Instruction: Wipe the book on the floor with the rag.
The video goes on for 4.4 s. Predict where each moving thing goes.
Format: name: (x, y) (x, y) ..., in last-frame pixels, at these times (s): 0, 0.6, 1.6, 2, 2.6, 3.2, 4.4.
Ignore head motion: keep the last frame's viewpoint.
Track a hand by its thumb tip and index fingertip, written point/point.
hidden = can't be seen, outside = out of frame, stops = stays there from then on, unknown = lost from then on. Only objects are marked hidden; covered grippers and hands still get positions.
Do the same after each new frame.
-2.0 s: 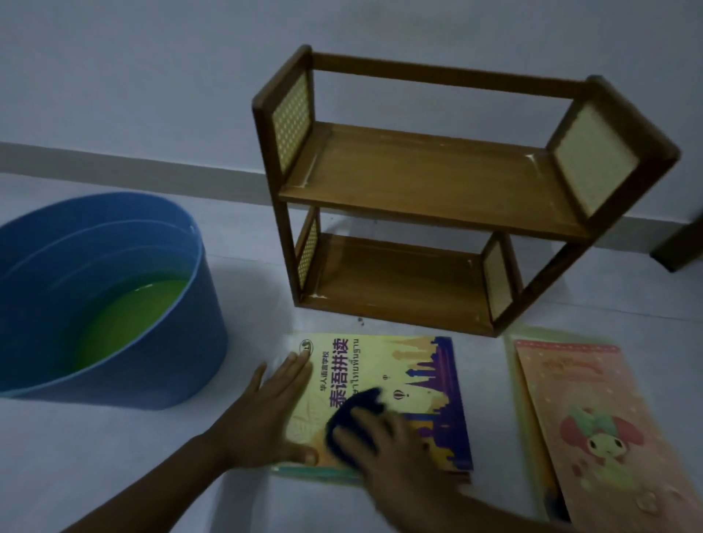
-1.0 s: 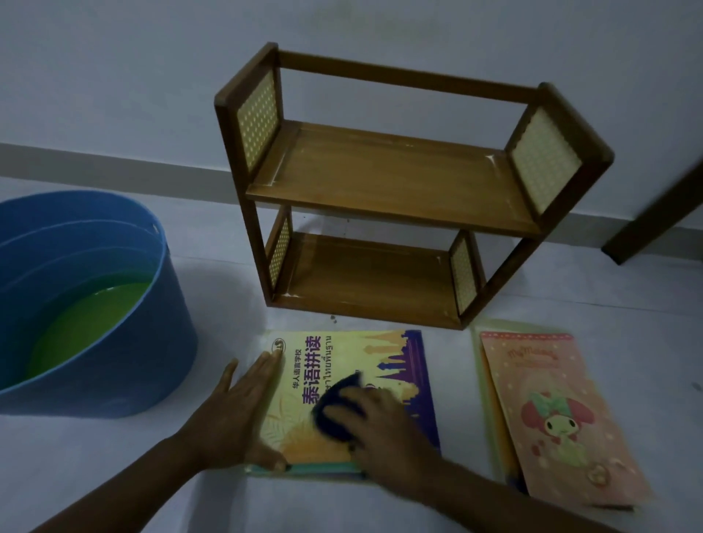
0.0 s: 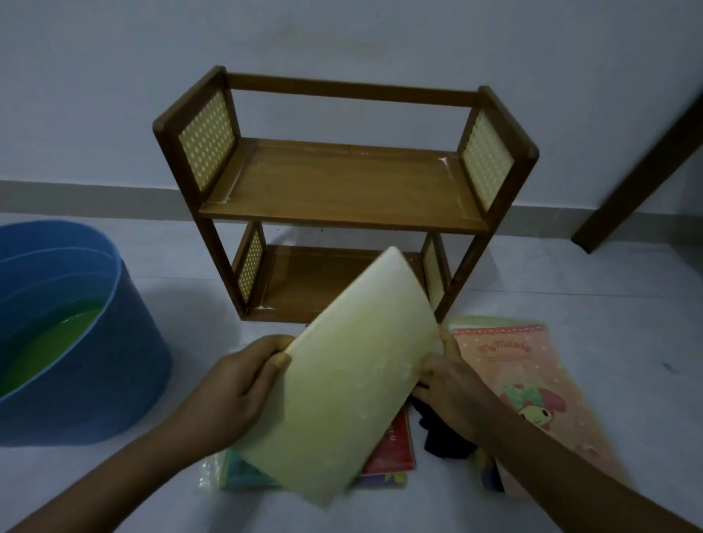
dark blue rag: (442, 435) (442, 435) (315, 360) (317, 368) (306, 465) (445, 417) (445, 417)
yellow book with purple skyline: (341, 376) (323, 414) (321, 415) (321, 415) (321, 415) (321, 415) (336, 345)
left hand: (286, 357)/(306, 352) (281, 425)/(263, 414) (273, 467)/(280, 364) (273, 465)/(277, 362) (274, 472)/(276, 360) (272, 469)/(278, 362) (272, 351)/(272, 334)
right hand: (408, 365)/(422, 320) (395, 371)/(394, 350) (318, 391)/(313, 345) (328, 406)/(318, 364) (335, 504)/(303, 471) (369, 497)/(340, 463) (405, 309)/(389, 296)

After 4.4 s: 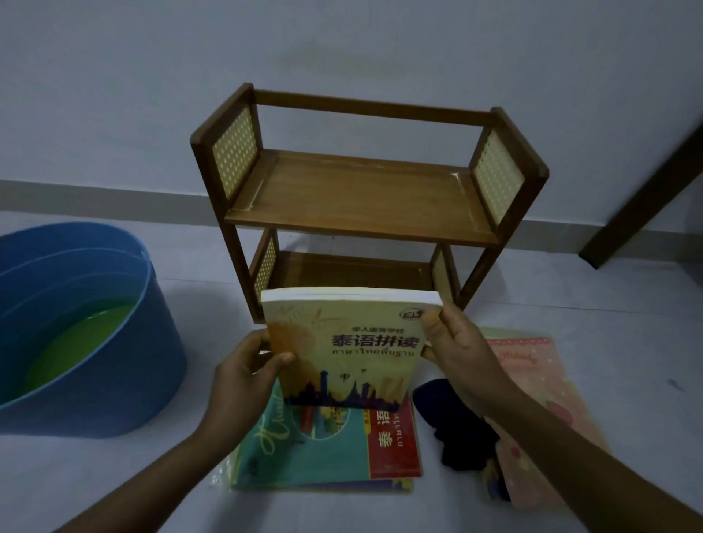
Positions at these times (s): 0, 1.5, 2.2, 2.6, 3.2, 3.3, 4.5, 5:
dark blue rag: (456, 423) (436, 393) (306, 376) (265, 389) (344, 443) (407, 408) (458, 456) (417, 390)
yellow book with purple skyline: (349, 349) (546, 409) stops
teal and red Thailand book: (324, 440) (324, 440) (324, 440) (324, 440) (324, 440) (324, 440) (346, 425) (345, 427)
left hand: (288, 353)/(290, 336) (318, 456)/(309, 367) (264, 481)/(255, 373) (260, 488)/(256, 379) (262, 485)/(263, 381) (263, 482)/(261, 380) (304, 443)/(278, 470) (297, 476)/(303, 380)
right hand: (419, 316)/(404, 304) (447, 414)/(439, 374) (308, 419)/(292, 376) (270, 430)/(252, 396) (364, 477)/(339, 439) (420, 438)/(407, 397) (387, 385)/(379, 367) (423, 409)/(419, 371)

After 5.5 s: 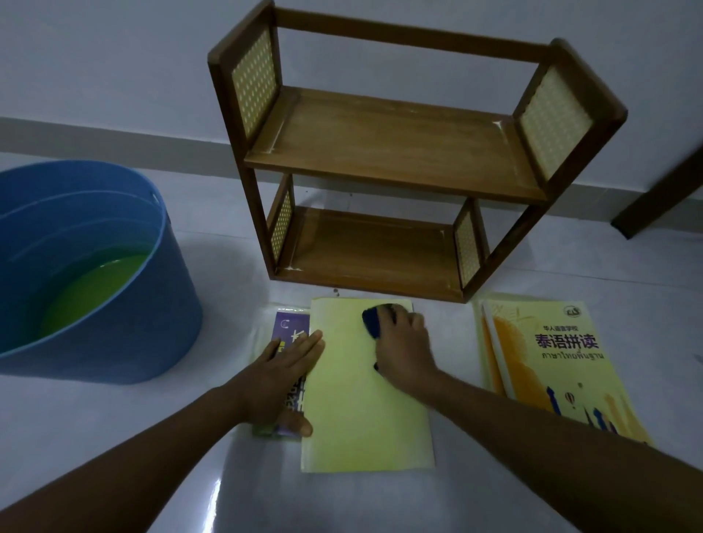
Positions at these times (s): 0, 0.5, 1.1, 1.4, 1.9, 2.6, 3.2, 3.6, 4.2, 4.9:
dark blue rag: (378, 322) (433, 334) (460, 378) (460, 378) (460, 378) (460, 378) (420, 333) (376, 322) (292, 359) (456, 361)
teal and red Thailand book: (365, 387) (365, 387) (401, 341) (389, 283) (461, 313) (573, 387) (566, 378) stops
left hand: (319, 427)/(323, 336) (306, 429)/(323, 340) (349, 337)/(369, 314) (319, 244)/(338, 236) (413, 330)/(412, 323) (506, 358)/(496, 307) (293, 425)/(285, 332) (291, 425)/(283, 329) (287, 431)/(279, 331) (309, 447)/(307, 360)
right hand: (381, 344)/(381, 304) (436, 353)/(435, 313) (442, 348)/(434, 307) (441, 325)/(438, 294) (528, 298)/(530, 278) (597, 362)/(593, 336) (428, 352)/(427, 317) (382, 345)/(374, 308) (300, 395)/(274, 359) (465, 416)/(456, 365)

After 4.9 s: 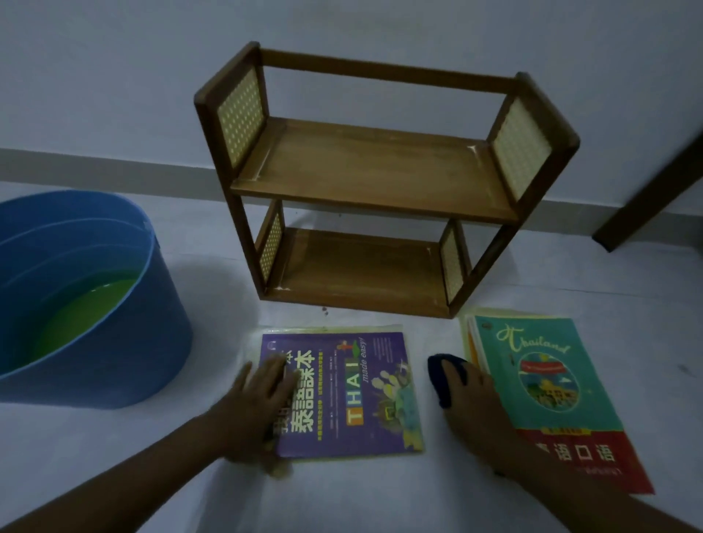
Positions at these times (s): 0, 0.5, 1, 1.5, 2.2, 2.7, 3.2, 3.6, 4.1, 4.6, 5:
dark blue rag: (444, 377) (448, 390) (462, 424) (439, 379) (374, 337) (329, 326) (296, 483) (430, 402) (449, 445) stops
purple book in clear plastic sleeve: (338, 392) (342, 356) (355, 395) (343, 405) (343, 405) (343, 405) (343, 405) (343, 405) (343, 405) (346, 404) (362, 307)
left hand: (297, 467)/(296, 378) (343, 387)/(358, 373) (298, 384)/(301, 380) (303, 440)/(295, 360) (295, 452)/(297, 345) (299, 452)/(300, 340) (293, 449)/(288, 343) (312, 449)/(284, 351) (296, 454)/(328, 406) (286, 457)/(310, 403) (304, 337)/(307, 328)
right hand: (454, 432)/(445, 381) (439, 414)/(447, 358) (390, 347)/(413, 300) (435, 407)/(434, 355) (374, 350)/(373, 324) (324, 355)/(324, 320) (311, 516)/(281, 493) (438, 455)/(430, 402) (404, 427)/(403, 422) (381, 439)/(380, 442) (442, 323)/(429, 306)

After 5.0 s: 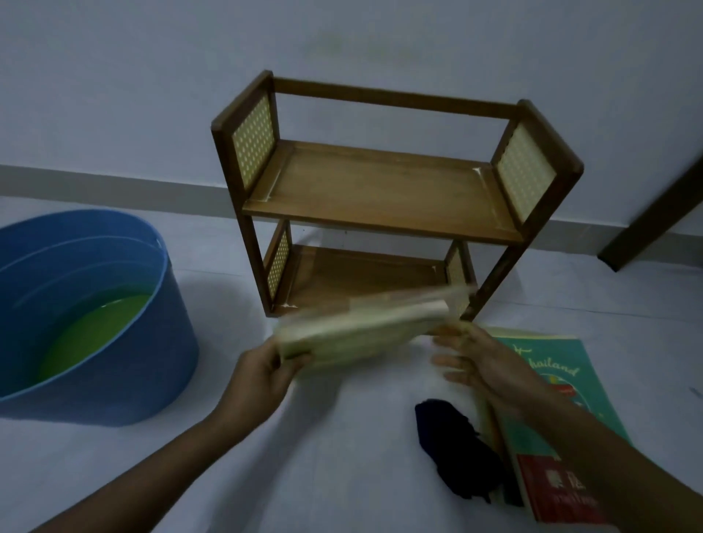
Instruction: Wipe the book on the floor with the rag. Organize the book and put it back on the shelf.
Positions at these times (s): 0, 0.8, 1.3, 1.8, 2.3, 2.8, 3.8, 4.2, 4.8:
yellow book with purple skyline: hidden hidden hidden hidden hidden (529, 358) (367, 336) hidden hidden
teal and red Thailand book: (560, 412) (560, 412) (560, 412) (560, 412) (570, 426) (614, 443) (363, 409) (344, 408) (346, 418)
purple book in clear plastic sleeve: (368, 326) (340, 344) (346, 384) (341, 414) (350, 385) (350, 385) (350, 385) (349, 355) (347, 314)
left hand: (310, 357)/(313, 347) (295, 350)/(298, 336) (296, 350)/(295, 353) (319, 406)/(303, 381) (549, 404)/(527, 391) (564, 405)/(548, 381) (311, 400)/(311, 362) (303, 358)/(290, 365) (320, 377)/(320, 376)
right hand: (448, 343)/(435, 325) (392, 352)/(396, 323) (399, 358)/(398, 336) (389, 391)/(386, 362) (587, 395)/(608, 396) (615, 410)/(620, 400) (404, 408)/(405, 376) (374, 373)/(376, 353) (367, 400)/(362, 383)

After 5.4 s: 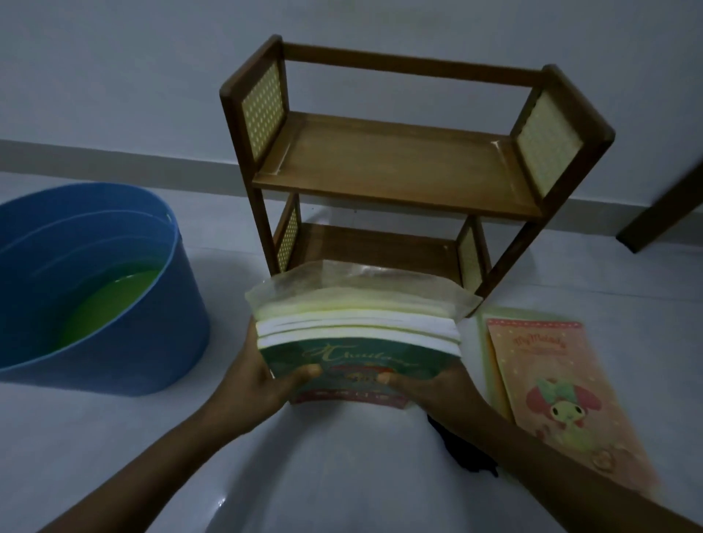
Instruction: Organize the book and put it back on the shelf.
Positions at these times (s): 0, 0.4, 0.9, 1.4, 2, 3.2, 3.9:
yellow book with purple skyline: (357, 323) (379, 319) (332, 290) (337, 346) (369, 212) (396, 193) (396, 181)
teal and red Thailand book: (354, 371) (363, 371) (343, 354) (331, 380) (367, 302) (412, 126) (408, 117)
purple book in clear plastic sleeve: (360, 295) (391, 289) (337, 258) (331, 326) (360, 194) (390, 201) (392, 191)
left hand: (321, 367)/(303, 315) (346, 358)/(364, 239) (326, 343)/(312, 292) (279, 388)/(282, 345) (301, 315)/(284, 285) (317, 201)/(309, 132) (318, 153)/(317, 147)
right hand: (389, 385)/(395, 343) (392, 381)/(395, 342) (395, 399)/(414, 354) (407, 383)/(401, 356) (449, 337)/(459, 270) (476, 205)/(504, 134) (492, 163)/(492, 150)

